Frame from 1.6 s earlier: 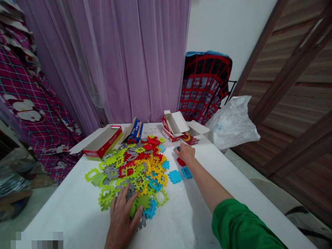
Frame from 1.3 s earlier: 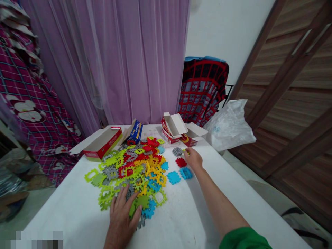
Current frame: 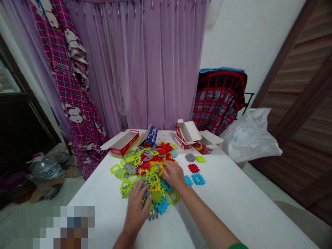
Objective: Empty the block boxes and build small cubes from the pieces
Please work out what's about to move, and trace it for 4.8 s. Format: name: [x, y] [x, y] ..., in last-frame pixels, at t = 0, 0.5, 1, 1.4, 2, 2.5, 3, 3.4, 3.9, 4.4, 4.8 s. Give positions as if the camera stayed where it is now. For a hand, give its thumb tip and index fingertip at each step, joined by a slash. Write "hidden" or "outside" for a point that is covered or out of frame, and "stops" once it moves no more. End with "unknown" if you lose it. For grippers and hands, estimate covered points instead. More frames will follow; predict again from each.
grey open-frame building tile: hidden [152, 155] [163, 179] [166, 187] [169, 187] [173, 184] [194, 166] [194, 154] [192, 154] stops
left hand: [148, 195]/[148, 186] [148, 197]/[148, 188] [153, 195]/[152, 187] [164, 192]/[161, 188] [166, 186]/[164, 189] [168, 185]/[166, 188] [151, 187]/[150, 181] [141, 189]/[140, 179] stops
right hand: [164, 169]/[161, 167] [153, 156]/[152, 157] [165, 179]/[167, 182] [170, 185]/[168, 182] [175, 197]/[171, 179] [176, 196]/[172, 176] [192, 170]/[189, 159] [194, 158]/[190, 149] [194, 159]/[187, 151] [189, 157]/[190, 149] [188, 158]/[193, 153]

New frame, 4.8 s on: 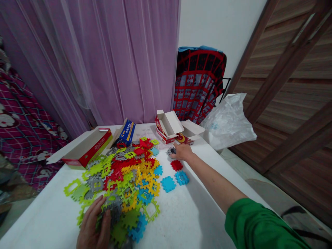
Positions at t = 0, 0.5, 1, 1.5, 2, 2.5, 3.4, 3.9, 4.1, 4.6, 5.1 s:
solid grey square tile: hidden hidden hidden hidden [133, 177] [144, 185] [151, 189] [189, 166] stops
left hand: [107, 213]/[106, 199] [107, 213]/[106, 200] [107, 212]/[106, 199] [104, 211]/[105, 199] [104, 214]/[105, 201] [105, 213]/[107, 200] [105, 213]/[106, 200] [105, 213]/[106, 200] [106, 213]/[106, 200] [108, 212]/[108, 200] [109, 220]/[112, 203]
right hand: [170, 155]/[175, 147] [172, 155]/[175, 149] [173, 151]/[178, 146] [159, 182]/[155, 181] [135, 182]/[132, 171] [151, 178]/[152, 186] [152, 192]/[155, 182] [189, 168]/[192, 163] [189, 168]/[191, 164] [195, 168]/[195, 165] [195, 173]/[193, 168]

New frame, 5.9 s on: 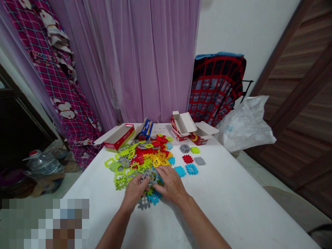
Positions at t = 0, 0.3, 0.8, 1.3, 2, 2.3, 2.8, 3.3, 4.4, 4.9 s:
grey open-frame building tile: [150, 177] [158, 173] [157, 175] [157, 175] [160, 177] [166, 171] [189, 146] [186, 146] stops
left hand: [152, 177]/[149, 180] [150, 172]/[149, 172] [154, 173]/[153, 175] [155, 174]/[152, 179] [157, 176]/[155, 181] [152, 176]/[151, 178] [126, 178]/[124, 171] stops
right hand: [155, 184]/[154, 169] [159, 179]/[160, 168] [157, 182]/[159, 169] [160, 181]/[157, 166] [161, 183]/[159, 171] [167, 178]/[166, 167] [189, 150]/[187, 143] [188, 150]/[185, 143] [191, 152]/[189, 144] [191, 151]/[188, 144]

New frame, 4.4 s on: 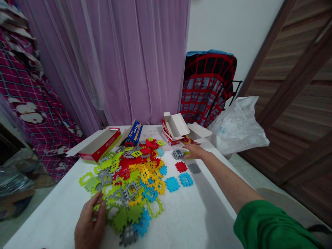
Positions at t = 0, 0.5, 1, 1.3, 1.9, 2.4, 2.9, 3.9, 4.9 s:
grey window building tile: [132, 190] [132, 190] [132, 190] [130, 191] [129, 202] [144, 207] [171, 189] [181, 150] [178, 154]
left hand: [105, 204]/[101, 194] [105, 204]/[101, 194] [104, 201]/[104, 192] [104, 201]/[106, 191] [120, 207]/[124, 203] [139, 212]/[138, 214] [112, 206]/[112, 195] stops
right hand: [184, 158]/[181, 148] [184, 157]/[180, 148] [147, 184]/[143, 177] [134, 201]/[127, 186] [137, 206]/[128, 188] [152, 216]/[143, 196] [175, 199]/[168, 182] [183, 155]/[177, 147] [181, 170]/[175, 166]

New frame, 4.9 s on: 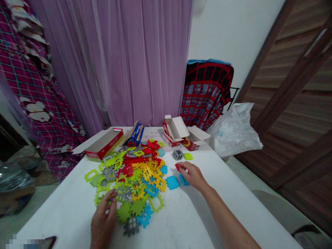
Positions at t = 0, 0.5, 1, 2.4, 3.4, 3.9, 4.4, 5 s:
grey slotted building tile: hidden [108, 176] [107, 178] [137, 202] [181, 152] [179, 151] [177, 154] [177, 154]
left hand: [116, 199]/[114, 191] [108, 199]/[108, 192] [103, 200]/[103, 193] [132, 202]/[134, 204] [116, 197]/[113, 188] [116, 197]/[113, 190] [114, 197]/[111, 189] [109, 192]/[109, 186]
right hand: [180, 169]/[175, 166] [142, 197]/[137, 196] [115, 189]/[115, 182] [140, 212]/[138, 192] [184, 156]/[179, 147] [183, 156]/[175, 149] [184, 157]/[176, 148] [150, 160]/[147, 159]

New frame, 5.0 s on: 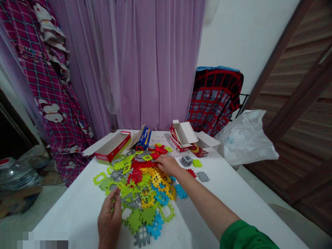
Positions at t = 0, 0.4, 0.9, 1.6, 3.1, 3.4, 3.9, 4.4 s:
grey perforated building tile: hidden [154, 160] [159, 188] [162, 186] [188, 159] stops
right hand: [160, 165]/[156, 164] [158, 163]/[156, 163] [161, 185]/[161, 186] [164, 194]/[164, 184] [188, 161]/[192, 158] [188, 162]/[191, 157] [191, 162]/[194, 157] [188, 160]/[190, 156]

